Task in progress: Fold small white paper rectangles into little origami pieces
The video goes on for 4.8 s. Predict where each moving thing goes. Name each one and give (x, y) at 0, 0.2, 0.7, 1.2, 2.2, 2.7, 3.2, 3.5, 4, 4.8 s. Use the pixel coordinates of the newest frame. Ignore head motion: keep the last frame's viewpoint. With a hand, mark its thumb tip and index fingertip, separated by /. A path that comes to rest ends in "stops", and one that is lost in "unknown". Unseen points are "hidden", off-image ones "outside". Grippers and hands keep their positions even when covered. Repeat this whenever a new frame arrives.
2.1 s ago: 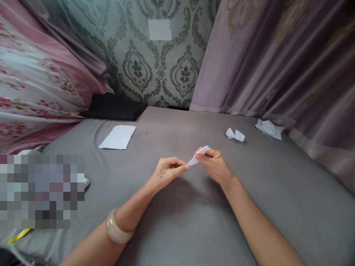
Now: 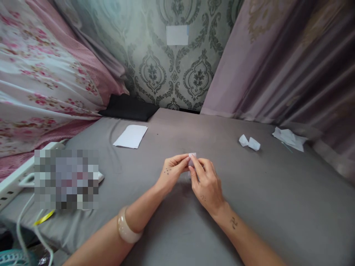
small folded white origami paper: (191, 160) (192, 161) (191, 168) (194, 168) (191, 173) (193, 176) (193, 177) (192, 177) (189, 179) (184, 183)
left hand: (192, 159)/(194, 155) (193, 160)/(194, 156) (193, 161)/(198, 158) (195, 162)/(198, 159) (190, 158)/(194, 160) (193, 161)/(195, 162) (192, 161)/(191, 163) (190, 162)/(190, 164) (189, 163)/(189, 164) (191, 162)/(186, 166)
right hand: (193, 169)/(191, 154) (193, 168)/(191, 155) (195, 163)/(191, 159) (198, 160)/(192, 160) (192, 165)/(194, 169) (188, 168)/(188, 173) (193, 163)/(192, 162) (193, 163)/(191, 162) (195, 168)/(187, 160) (192, 179)/(184, 168)

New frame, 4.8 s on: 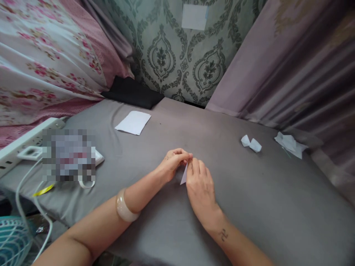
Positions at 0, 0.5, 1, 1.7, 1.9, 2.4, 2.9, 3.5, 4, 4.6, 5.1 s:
small folded white origami paper: (185, 174) (195, 173) (192, 172) (192, 172) (195, 172) (201, 166) (207, 165) (211, 164) (212, 164) (204, 163) (204, 154)
left hand: (194, 155)/(188, 158) (196, 155)/(193, 158) (195, 154)/(193, 158) (199, 157)/(194, 160) (201, 156)/(196, 159) (208, 155)/(204, 156) (210, 154)/(207, 154) (212, 161)/(209, 160) (213, 163)/(210, 161) (205, 163)/(203, 163) (199, 156)/(199, 154)
right hand: (192, 171)/(186, 159) (200, 155)/(192, 161) (196, 159)/(190, 162) (193, 159)/(193, 163) (196, 159)/(196, 162) (202, 155)/(202, 158) (210, 157)/(208, 157) (216, 157)/(213, 157) (219, 157)/(215, 158) (207, 158)/(206, 155) (206, 159)/(204, 164)

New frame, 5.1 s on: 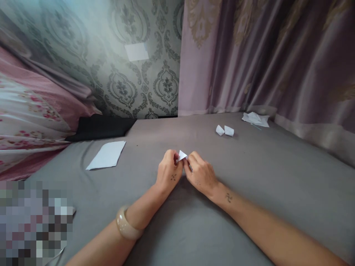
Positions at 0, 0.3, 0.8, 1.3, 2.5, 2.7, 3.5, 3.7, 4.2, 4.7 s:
small folded white origami paper: (183, 156) (180, 156) (178, 157) (182, 164) (188, 167) (184, 162) (188, 162) (187, 161) (188, 162) (184, 163)
left hand: (179, 160)/(179, 158) (178, 162)/(183, 151) (179, 159)/(182, 152) (186, 159)/(182, 151) (189, 160)/(189, 162) (185, 156)/(186, 157) (188, 159)/(187, 161) stops
right hand: (186, 160)/(187, 166) (184, 162)/(187, 168) (186, 162)/(187, 166) (186, 152)/(185, 158) (189, 152)/(187, 156) (187, 157)/(183, 159) (189, 156)/(189, 160) (188, 157)/(186, 160) (185, 166)/(185, 166) (187, 160)/(186, 162)

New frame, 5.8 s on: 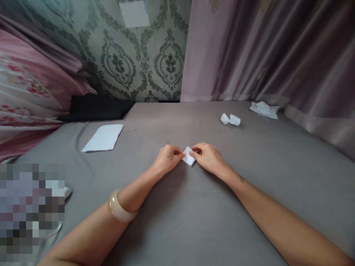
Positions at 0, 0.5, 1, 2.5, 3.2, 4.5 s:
left hand: (185, 154)/(183, 159) (181, 158)/(187, 158) (187, 162)/(188, 161) (182, 155)/(180, 160) (182, 156)/(180, 160) (185, 164)/(185, 166)
right hand: (191, 152)/(190, 152) (199, 162)/(188, 162) (192, 164)/(188, 161) (194, 156)/(195, 163) (194, 157)/(197, 163) (192, 164)/(185, 163)

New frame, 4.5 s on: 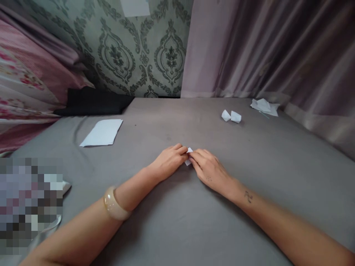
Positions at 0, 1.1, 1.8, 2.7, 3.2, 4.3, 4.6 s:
small folded white origami paper: (189, 157) (186, 157) (191, 145) (190, 151) (188, 152) stops
left hand: (186, 159)/(186, 162) (170, 151)/(177, 155) (183, 144)/(184, 144) (185, 152)/(184, 153) (185, 156)/(183, 159) (181, 152)/(179, 157) (181, 152)/(180, 156)
right hand: (193, 159)/(186, 159) (189, 153)/(186, 145) (191, 150)/(189, 146) (194, 151)/(192, 153) (194, 156)/(190, 158) (192, 150)/(194, 156) (193, 151)/(193, 155)

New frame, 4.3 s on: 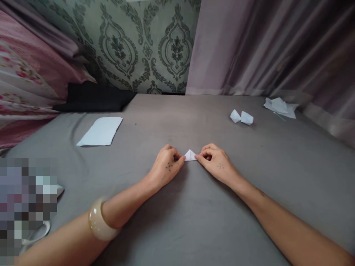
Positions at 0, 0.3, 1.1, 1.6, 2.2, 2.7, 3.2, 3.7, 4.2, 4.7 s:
left hand: (184, 157)/(181, 162) (184, 157)/(182, 162) (186, 158)/(186, 164) (186, 156)/(181, 162) (186, 156)/(181, 162) (186, 156)/(182, 158) (190, 159)/(193, 161) (177, 166)/(187, 162) (174, 167)/(184, 162) (186, 160)/(182, 164)
right hand: (197, 155)/(199, 161) (197, 157)/(197, 161) (197, 158)/(195, 163) (197, 155)/(199, 162) (196, 155)/(199, 162) (196, 155)/(201, 161) (205, 154)/(197, 153) (195, 170)/(190, 163) (192, 171)/(188, 160) (199, 166)/(198, 166)

